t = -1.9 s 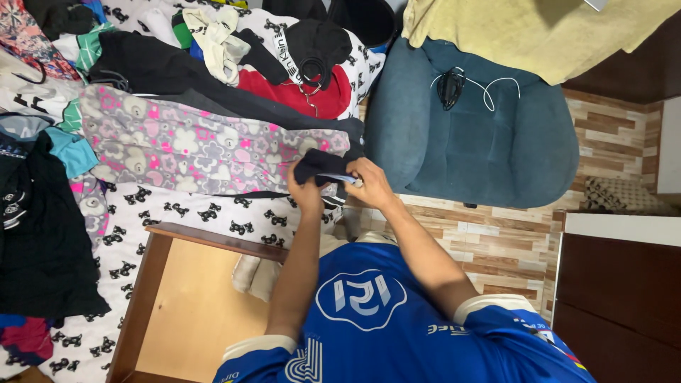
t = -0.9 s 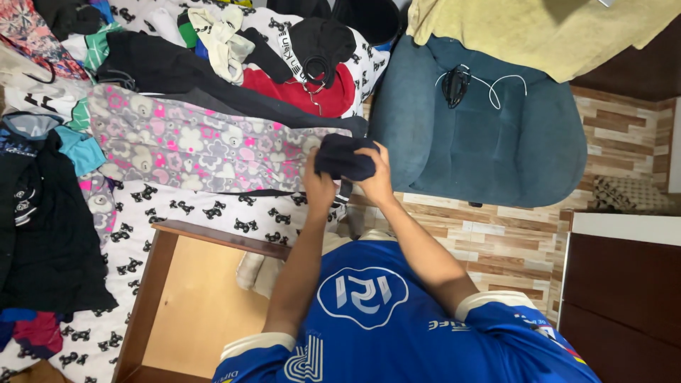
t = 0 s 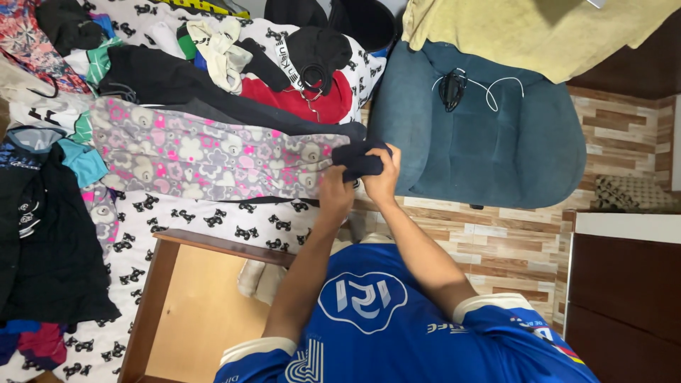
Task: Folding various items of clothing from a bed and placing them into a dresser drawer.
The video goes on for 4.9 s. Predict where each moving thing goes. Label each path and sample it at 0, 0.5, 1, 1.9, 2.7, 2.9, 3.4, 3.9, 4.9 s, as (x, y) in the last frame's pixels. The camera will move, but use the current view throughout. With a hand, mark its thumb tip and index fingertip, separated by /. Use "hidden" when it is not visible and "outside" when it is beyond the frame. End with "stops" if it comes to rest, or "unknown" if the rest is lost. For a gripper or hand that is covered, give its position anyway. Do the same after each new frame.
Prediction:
navy folded garment: (358, 160) (359, 161) (357, 165) (378, 187) (366, 244) (343, 272) (300, 314) (258, 293) (246, 256)
left hand: (347, 178)/(345, 167) (346, 176)/(340, 164) (353, 184)/(337, 148) (369, 214)/(355, 171) (370, 272)/(336, 233) (350, 292)/(315, 259) (303, 343)/(275, 315) (276, 308)/(247, 300) (260, 273)/(236, 262)
right hand: (363, 166)/(369, 153) (367, 158)/(375, 145) (372, 149)/(386, 134) (400, 185)/(396, 157) (390, 245)/(367, 204) (370, 264)/(338, 241) (321, 292)/(294, 281) (283, 278)/(266, 270) (261, 270)/(246, 252)

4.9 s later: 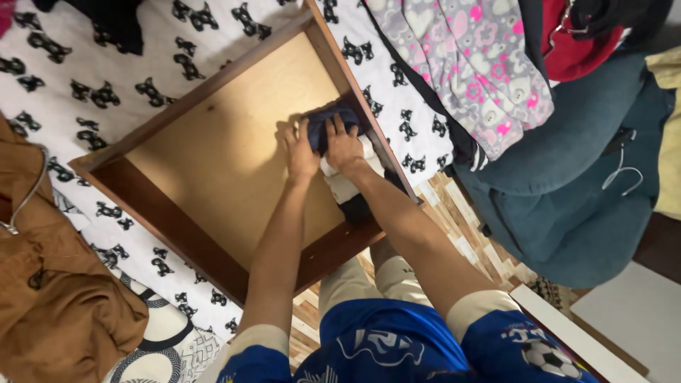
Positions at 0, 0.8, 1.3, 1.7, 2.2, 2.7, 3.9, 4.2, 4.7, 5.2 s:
navy folded garment: (329, 124) (317, 130) (320, 135) (300, 219) stops
black and blue number 22 jersey: outside outside outside outside outside outside (209, 11) (276, 146) (451, 331) outside
left hand: (317, 151)/(306, 116) (316, 155)/(296, 128) (314, 155)/(304, 139) (258, 145)/(255, 141) (149, 49)/(138, 36) outside (183, 37)/(163, 23) (256, 190)/(239, 111) (452, 312)/(467, 276) (519, 346)/(525, 333)
right hand: (326, 152)/(327, 116) (321, 152)/(318, 126) (328, 146)/(322, 126) (292, 127)/(295, 120) outside outside outside (345, 79)/(355, 6) (491, 306)/(486, 254) (500, 354)/(527, 346)

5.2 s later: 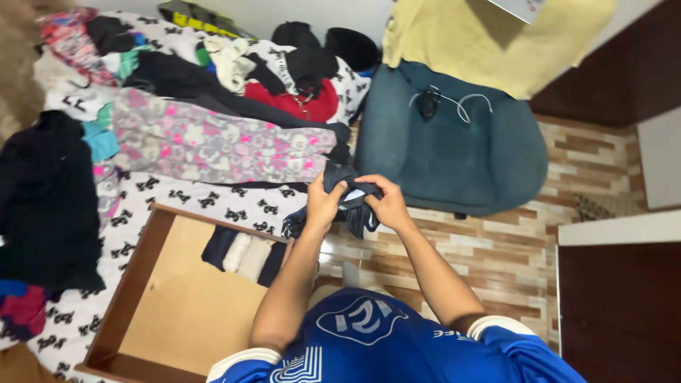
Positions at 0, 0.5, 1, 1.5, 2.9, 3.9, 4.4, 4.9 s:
black and blue number 22 jersey: (349, 200) (419, 216) (423, 241) (417, 256) (465, 297) (433, 288) (433, 287) (467, 302)
left hand: (346, 181)/(343, 174) (400, 192)/(392, 201) (366, 213)/(371, 204) (355, 227)/(357, 221) (403, 289)/(409, 272) (438, 262)/(441, 256) (421, 248)/(422, 240) (447, 304)/(456, 261)
right hand: (362, 198)/(358, 179) (440, 185)/(433, 183) (476, 214)/(481, 200) (502, 263)/(498, 242) (528, 301)/(513, 300) (430, 316)/(448, 278) (453, 295)/(470, 271) (494, 287)/(490, 273)

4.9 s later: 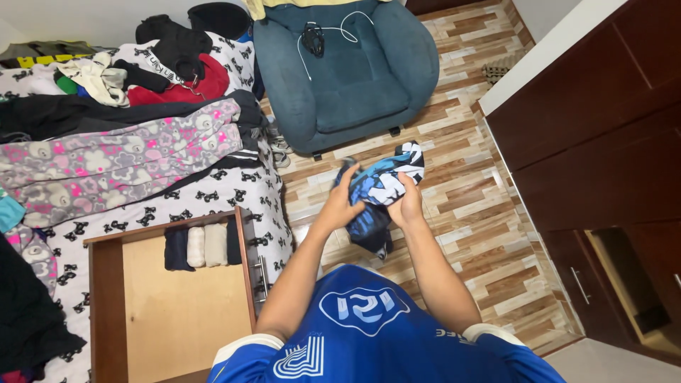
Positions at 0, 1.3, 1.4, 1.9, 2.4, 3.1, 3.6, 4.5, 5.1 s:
black and blue number 22 jersey: (378, 194) (357, 212) (355, 213) (359, 213) (358, 216) (355, 213) (361, 207) (345, 203) (354, 188)
left hand: (367, 206)/(358, 166) (356, 203)/(365, 186) (359, 207)/(372, 192) (358, 208)/(361, 194) (359, 202)/(358, 193) (327, 191)/(326, 179) (329, 177)/(330, 173) (305, 177)/(308, 168) (286, 172)/(286, 165)
right hand: (400, 173)/(394, 164) (369, 214)/(375, 171) (363, 219)/(366, 182) (368, 208)/(373, 192) (374, 210)/(374, 195) (382, 198)/(382, 196) (391, 200)/(403, 168) (385, 198)/(386, 190) (409, 170)/(409, 170)

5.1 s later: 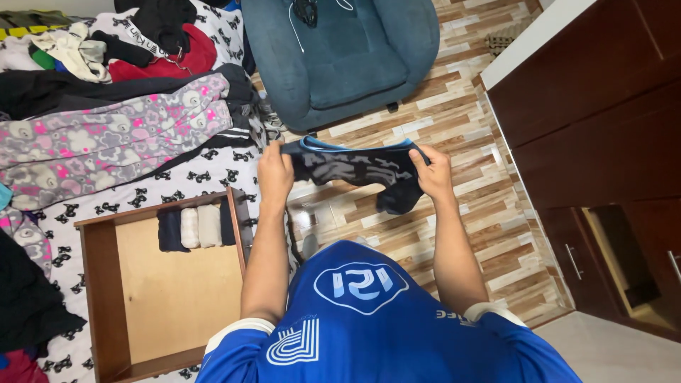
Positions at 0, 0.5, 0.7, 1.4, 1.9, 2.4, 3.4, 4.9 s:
black and blue number 22 jersey: (353, 170) (347, 176) (344, 183) (355, 204) (358, 180) (346, 170) (366, 133) (357, 204)
left hand: (284, 153)/(283, 145) (280, 151)/(271, 160) (281, 159)/(275, 163) (298, 200)/(293, 206) (307, 139)/(304, 142) (299, 215)/(297, 216) (311, 166)/(312, 149) (312, 218)/(310, 217)
right hand: (411, 151)/(411, 151) (412, 181)/(407, 169) (426, 172)/(420, 163) (415, 211)/(410, 208) (424, 147)/(424, 143) (392, 226)/(396, 227) (420, 173)/(418, 157) (409, 227)/(409, 229)

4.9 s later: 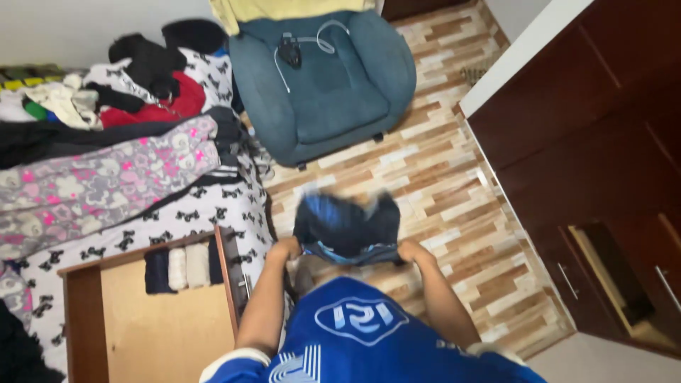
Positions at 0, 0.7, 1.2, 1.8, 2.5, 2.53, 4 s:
black and blue number 22 jersey: (346, 227) (343, 220) (340, 162) (343, 239) (341, 185) (342, 196) (348, 259)
left hand: (301, 243)/(300, 243) (290, 193)/(287, 187) (302, 229)/(297, 222) (302, 209)/(299, 206) (293, 233)/(292, 231) (293, 234)/(292, 232) (305, 246)/(296, 244)
right hand: (398, 245)/(399, 247) (403, 187)/(409, 183) (398, 222)/(394, 217) (397, 206)/(394, 202) (397, 228)/(397, 227) (396, 229)/(397, 229) (392, 237)/(394, 238)

